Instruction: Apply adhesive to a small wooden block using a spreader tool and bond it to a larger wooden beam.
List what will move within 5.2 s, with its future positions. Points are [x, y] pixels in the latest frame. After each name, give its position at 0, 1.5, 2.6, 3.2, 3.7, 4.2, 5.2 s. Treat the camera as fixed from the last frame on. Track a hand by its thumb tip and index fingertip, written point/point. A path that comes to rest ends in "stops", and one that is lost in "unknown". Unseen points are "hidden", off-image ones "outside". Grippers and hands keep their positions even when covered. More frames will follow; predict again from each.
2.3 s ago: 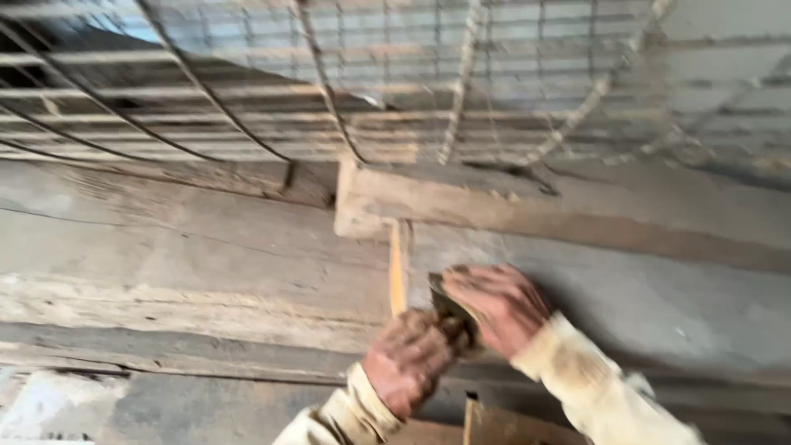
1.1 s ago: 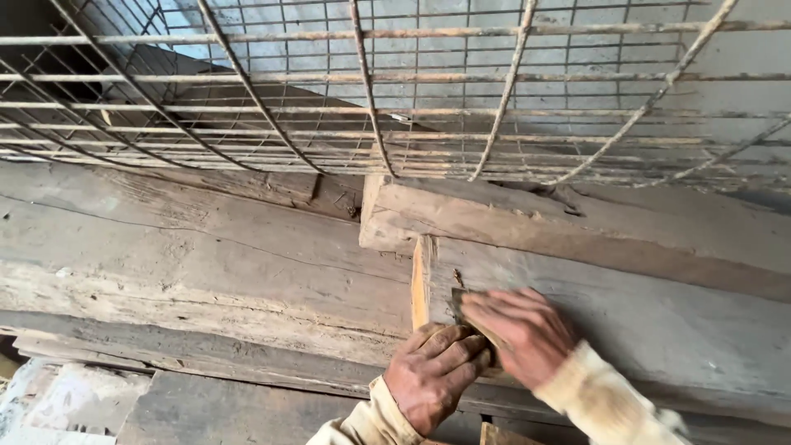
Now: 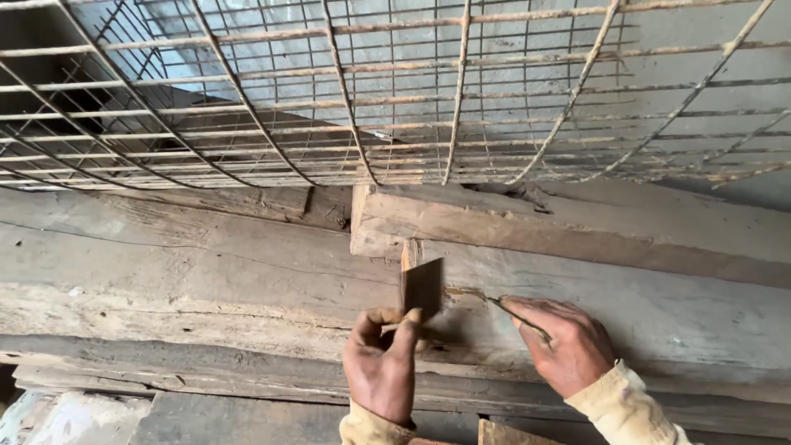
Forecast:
flat metal scraper blade: [423, 290] [441, 312] [440, 313] [441, 313] [437, 312] [436, 320] [435, 311]
flat metal scraper blade: [519, 318] [477, 326] [472, 314] [454, 310] [460, 321] [432, 296] [459, 323]
left hand: [413, 315]/[409, 316] [463, 336]/[474, 351] [463, 336]/[471, 349] [464, 337]/[468, 359] [456, 339]/[463, 354] stops
right hand: [524, 324]/[509, 298] [507, 337]/[469, 307] [492, 316]/[456, 301] [479, 321]/[447, 302] [473, 320]/[439, 303] [464, 307]/[432, 290] [477, 323]/[444, 311]

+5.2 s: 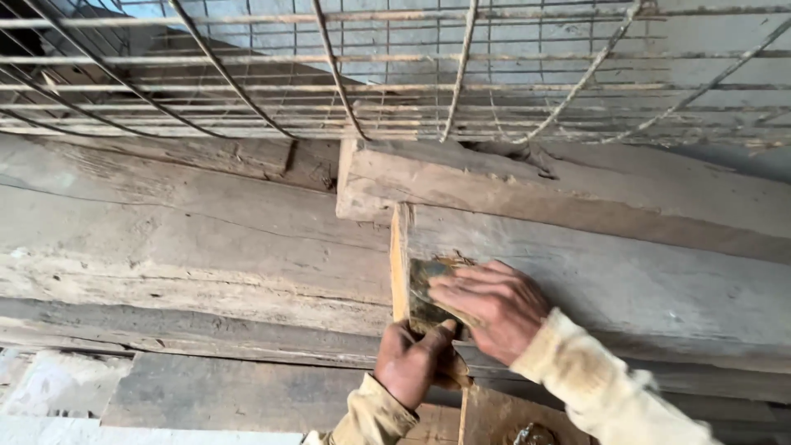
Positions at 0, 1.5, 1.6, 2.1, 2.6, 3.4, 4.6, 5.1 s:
flat metal scraper blade: [426, 297] [428, 296] [434, 300] [433, 302] [424, 305] [384, 352] [360, 345] [262, 317]
flat metal scraper blade: [452, 309] [450, 318] [457, 306] [454, 303] [442, 297] [500, 309] [525, 338] [378, 325]
left hand: [447, 325]/[451, 343] [446, 330]/[451, 350] [448, 331]/[455, 343] [450, 335]/[457, 352] [444, 336]/[453, 356] [391, 391]/[392, 399] [367, 387]/[371, 379] [250, 364]/[241, 370]
right hand: [472, 308]/[437, 297] [477, 315]/[446, 297] [469, 310]/[446, 296] [481, 321]/[448, 294] [470, 308]/[440, 292] [510, 329]/[497, 306] [524, 331]/[528, 328] [370, 326]/[367, 323]

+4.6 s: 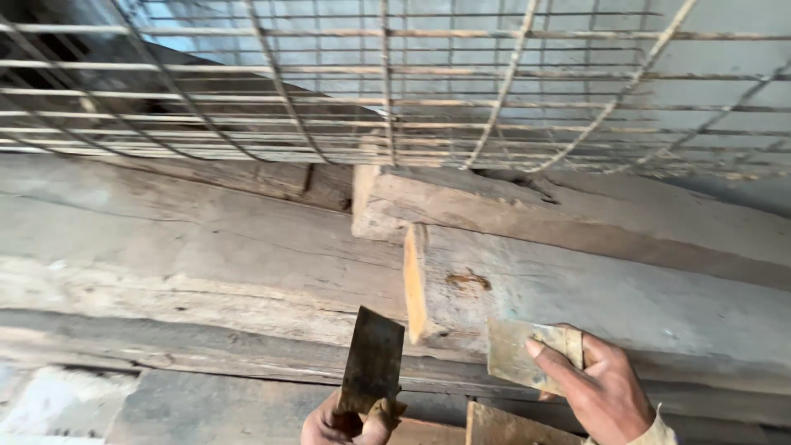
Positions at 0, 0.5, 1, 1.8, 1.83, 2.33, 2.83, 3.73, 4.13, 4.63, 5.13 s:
flat metal scraper blade: [372, 362] [283, 333] [260, 310] [436, 310] [443, 315] [485, 341] [468, 372] [552, 413] [555, 364] [559, 315] [558, 300]
flat metal scraper blade: [529, 355] [385, 343] [345, 400] [544, 308] [541, 299] [541, 299] [541, 299] [541, 299] [541, 299] [529, 294] [533, 292]
left hand: [379, 404]/[383, 396] [271, 379]/[262, 385] [264, 345]/[263, 346] [416, 352]/[417, 338] [422, 353]/[422, 337] [466, 378]/[456, 378] [442, 404]/[435, 410] [548, 415]/[524, 367] [529, 358]/[530, 350] [527, 340]/[537, 319] [525, 344]/[533, 320]
right hand: [531, 345]/[534, 343] [384, 342]/[379, 340] [345, 407]/[337, 407] [538, 345]/[572, 305] [548, 346]/[583, 306] [523, 383]/[496, 379] [450, 415]/[441, 405] unknown

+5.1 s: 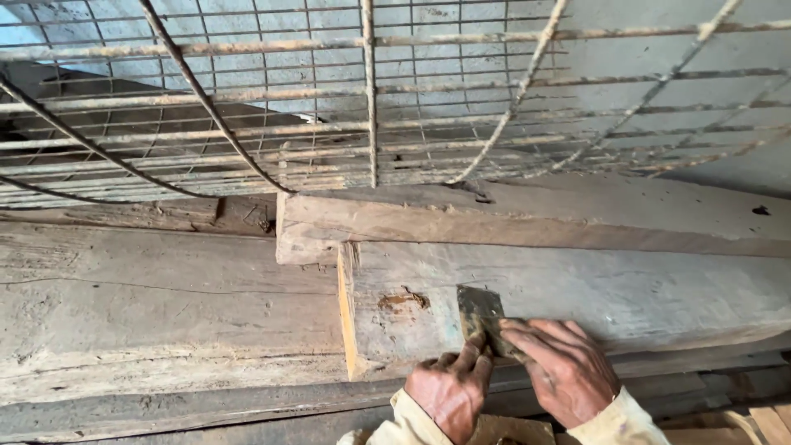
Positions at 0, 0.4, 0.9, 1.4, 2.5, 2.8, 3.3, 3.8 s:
flat metal scraper blade: [504, 334] [488, 311] [503, 314] [495, 315] [478, 308] [567, 304] [631, 395] [523, 388]
flat metal scraper blade: [481, 315] [476, 312] [478, 315] [479, 319] [479, 321] [489, 319] [502, 358] [464, 339]
left hand: [475, 383]/[481, 354] [481, 380]/[486, 355] [476, 381]/[483, 352] [480, 377]/[486, 358] [485, 373]/[492, 359] [480, 368]/[493, 351] [472, 384]/[452, 351] [481, 381]/[472, 398]
right hand: [535, 360]/[510, 331] [508, 317]/[484, 295] [532, 334]/[497, 306] [517, 316]/[482, 303] [509, 315]/[475, 304] [574, 316]/[558, 290] [630, 400]/[618, 368] [564, 406]/[544, 385]

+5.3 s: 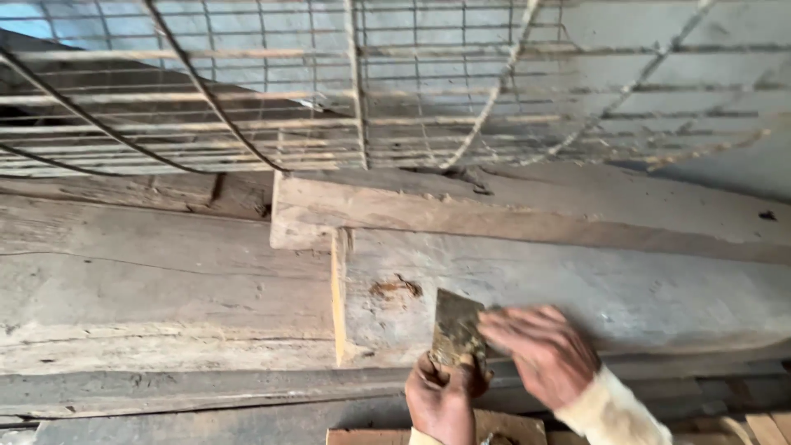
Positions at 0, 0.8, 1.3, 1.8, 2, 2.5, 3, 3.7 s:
flat metal scraper blade: [492, 329] [481, 326] [445, 290] [504, 356] [457, 387] [365, 424] [334, 440] outside
flat metal scraper blade: [457, 326] [454, 330] [451, 329] [400, 404] [381, 434] outside outside outside
left hand: [466, 358]/[458, 357] [465, 359]/[463, 357] [463, 359]/[458, 359] outside/[385, 422] outside outside outside outside
right hand: [519, 341]/[483, 326] [492, 323]/[467, 312] [476, 309]/[450, 291] [529, 366]/[527, 337] [483, 387]/[473, 367] [382, 424]/[377, 410] outside/[346, 424] outside

